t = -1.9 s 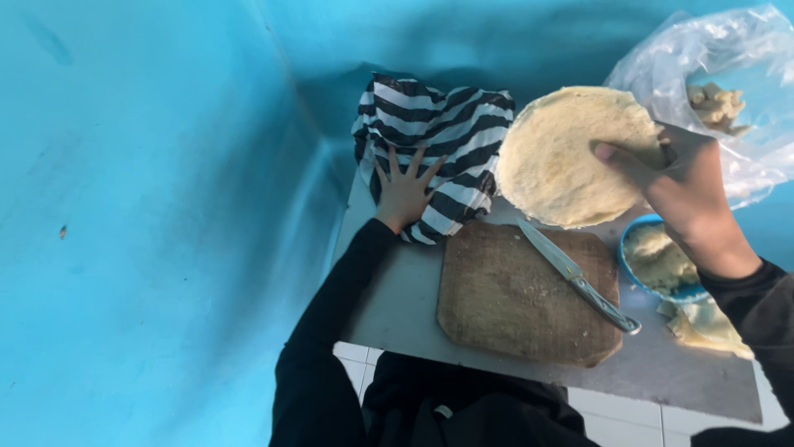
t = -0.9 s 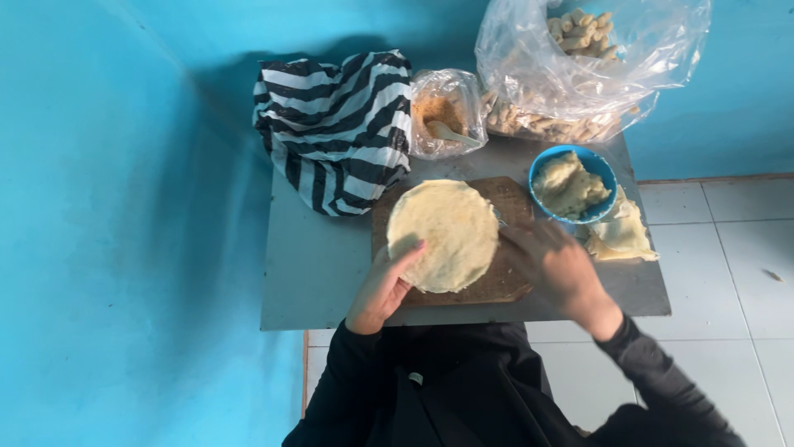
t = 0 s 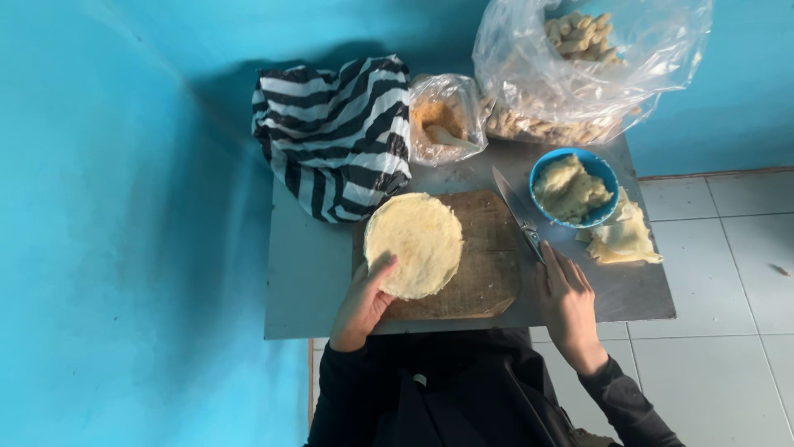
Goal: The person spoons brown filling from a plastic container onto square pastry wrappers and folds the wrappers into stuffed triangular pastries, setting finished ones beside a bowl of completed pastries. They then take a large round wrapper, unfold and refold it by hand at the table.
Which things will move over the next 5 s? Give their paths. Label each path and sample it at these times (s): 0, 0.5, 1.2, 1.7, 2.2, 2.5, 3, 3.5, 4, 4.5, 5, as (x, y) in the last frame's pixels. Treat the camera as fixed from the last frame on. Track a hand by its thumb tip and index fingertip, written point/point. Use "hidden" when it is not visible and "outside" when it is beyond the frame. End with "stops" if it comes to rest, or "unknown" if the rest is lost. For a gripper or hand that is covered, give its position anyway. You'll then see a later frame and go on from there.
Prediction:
stack of round pastry wrappers: (413, 246) (410, 247) (410, 246) (428, 239) (464, 202) (469, 205) (463, 204) (460, 214) (463, 222) (488, 240) (477, 231)
blue bowl with pale dough: (573, 189) (573, 189) (587, 173) (602, 173) stops
left hand: (388, 259)/(396, 245) (386, 261)/(395, 252) (385, 262)/(394, 249) (396, 254)/(407, 237) (401, 223)/(438, 201) (402, 230)/(449, 201) (422, 246)/(462, 233) (391, 244)/(435, 219) (413, 275)/(436, 226) (423, 240)/(468, 228) (433, 259)/(468, 235)
right hand: (537, 267)/(544, 240) (543, 246)/(610, 220) (558, 207)/(629, 134) (545, 224)/(595, 160) (503, 193)/(492, 172) (501, 195)/(502, 172) (445, 288)/(440, 258) (455, 304)/(444, 267) (515, 244)/(530, 206) (515, 209)/(512, 196) (478, 244)/(476, 241)

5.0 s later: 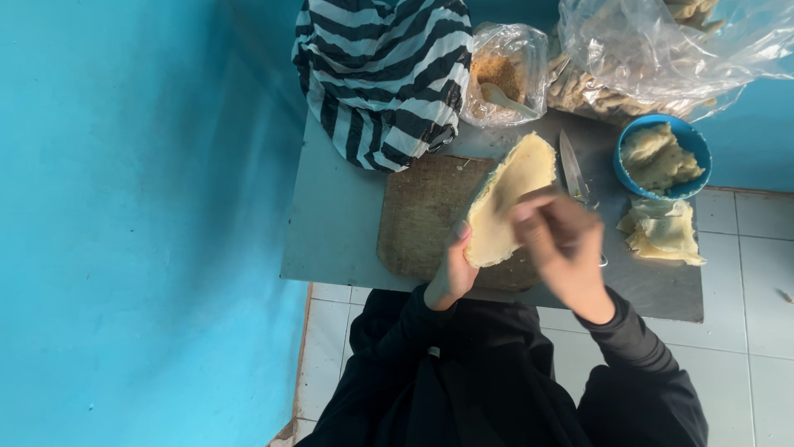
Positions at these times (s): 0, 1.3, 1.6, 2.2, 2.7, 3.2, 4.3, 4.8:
stack of round pastry wrappers: (509, 201) (496, 189) (493, 186) (489, 185) (489, 184) (486, 184) (475, 187) (493, 178)
left hand: (458, 222)/(497, 204) (440, 224)/(483, 216) (442, 222)/(482, 211) (454, 220)/(488, 218) (467, 234)/(486, 200) (463, 231)/(487, 205) (448, 228)/(465, 184) (463, 207)/(474, 176)
right hand: (518, 211)/(516, 207) (466, 254)/(477, 225) (477, 244)/(475, 229) (470, 241)/(478, 222) (483, 227)/(481, 221) (498, 210)/(503, 200) (479, 203)/(473, 197) (481, 202)/(481, 187)

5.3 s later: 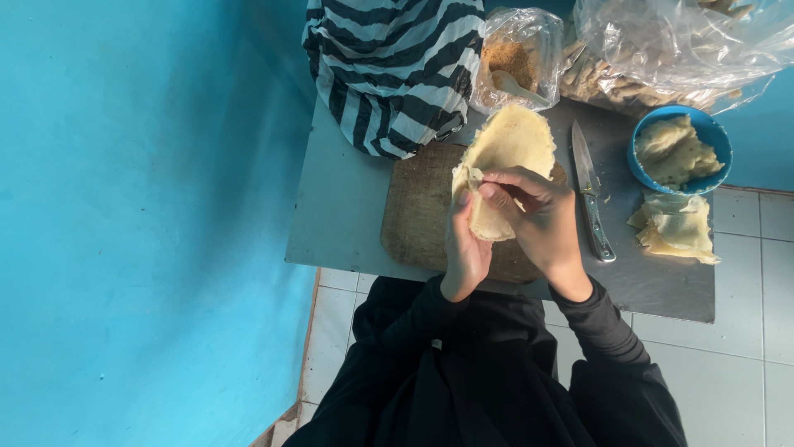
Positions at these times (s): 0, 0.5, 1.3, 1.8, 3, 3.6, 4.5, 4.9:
stack of round pastry wrappers: (504, 166) (503, 167) (508, 169) (519, 188) (554, 207) (548, 224) (531, 233) (516, 208)
left hand: (462, 196)/(486, 172) (463, 200)/(499, 200) (456, 193)/(483, 207) (449, 198)/(488, 185) (474, 240)/(489, 212) (461, 237)/(490, 198) (495, 214)/(516, 212) (463, 194)/(498, 187)
right hand: (485, 195)/(485, 177) (478, 215)/(481, 199) (475, 215)/(477, 201) (485, 228)/(492, 217) (602, 169)/(606, 150) (581, 189)/(596, 169) (530, 227)/(516, 203) (511, 185)/(531, 142)

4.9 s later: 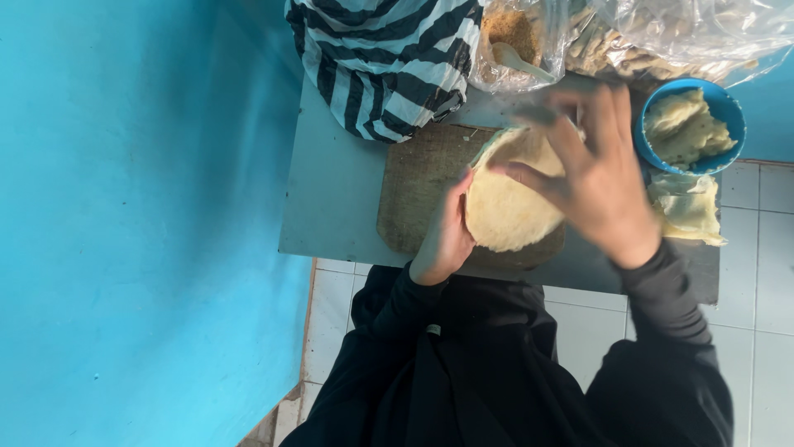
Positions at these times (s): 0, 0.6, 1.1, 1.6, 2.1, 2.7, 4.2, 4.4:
stack of round pastry wrappers: (517, 189) (510, 162) (508, 160) (508, 158) (513, 162) (513, 163) (507, 166) (511, 169)
left hand: (462, 175)/(498, 167) (464, 192)/(497, 185) (468, 193)/(496, 176) (466, 194)/(497, 174) (475, 197)/(497, 184) (459, 194)/(492, 176) (436, 165)/(462, 148) (448, 176)/(468, 156)
right hand: (513, 167)/(535, 120) (484, 202)/(497, 197) (497, 194)/(504, 195) (491, 189)/(500, 191) (486, 195)/(498, 183) (465, 205)/(491, 187) (532, 194)/(545, 191) (515, 201)/(534, 208)

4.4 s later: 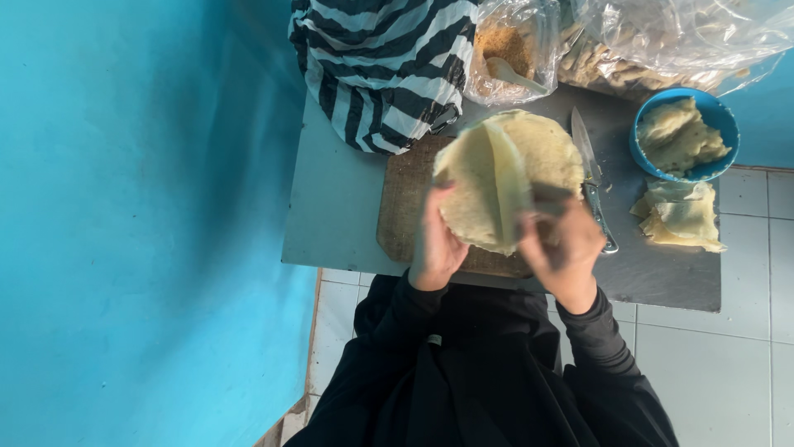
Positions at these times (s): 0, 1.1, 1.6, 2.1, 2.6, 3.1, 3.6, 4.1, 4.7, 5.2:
stack of round pastry wrappers: (507, 180) (521, 175) (523, 195) (530, 239) (523, 193) (527, 191) (520, 187) (515, 181) (515, 190) (518, 194)
left hand: (447, 188)/(466, 168) (457, 182)/(482, 170) (448, 188)/(483, 172) (492, 247)/(504, 212) (492, 211)/(489, 184) (480, 191)/(476, 191) (500, 207)/(510, 189) (503, 204)/(504, 168) (501, 199)/(513, 183) (493, 196)/(508, 179)
right hand: (512, 211)/(531, 218) (466, 219)/(481, 199) (576, 176)/(605, 153) (572, 200)/(569, 187) (493, 227)/(511, 204) (563, 195)/(569, 194) (510, 210)/(528, 195) (511, 197)/(525, 187) (530, 192)/(526, 184) (524, 190)/(529, 178)

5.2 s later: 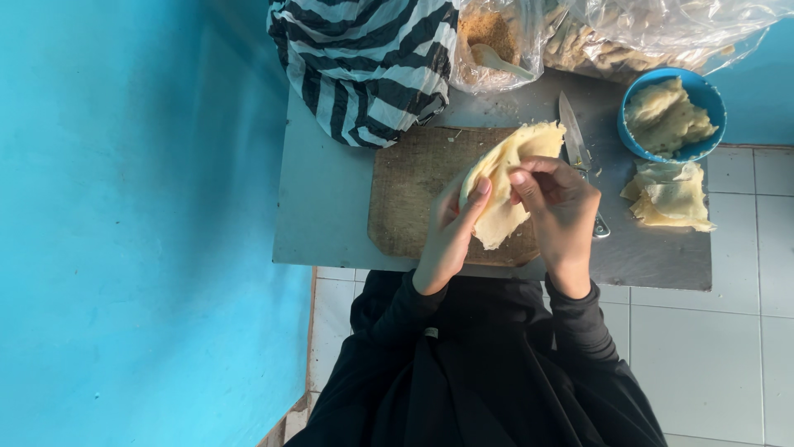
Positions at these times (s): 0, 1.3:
left hand: (483, 184)/(498, 167) (486, 196)/(501, 183)
right hand: (514, 177)/(518, 164) (515, 187)/(530, 183)

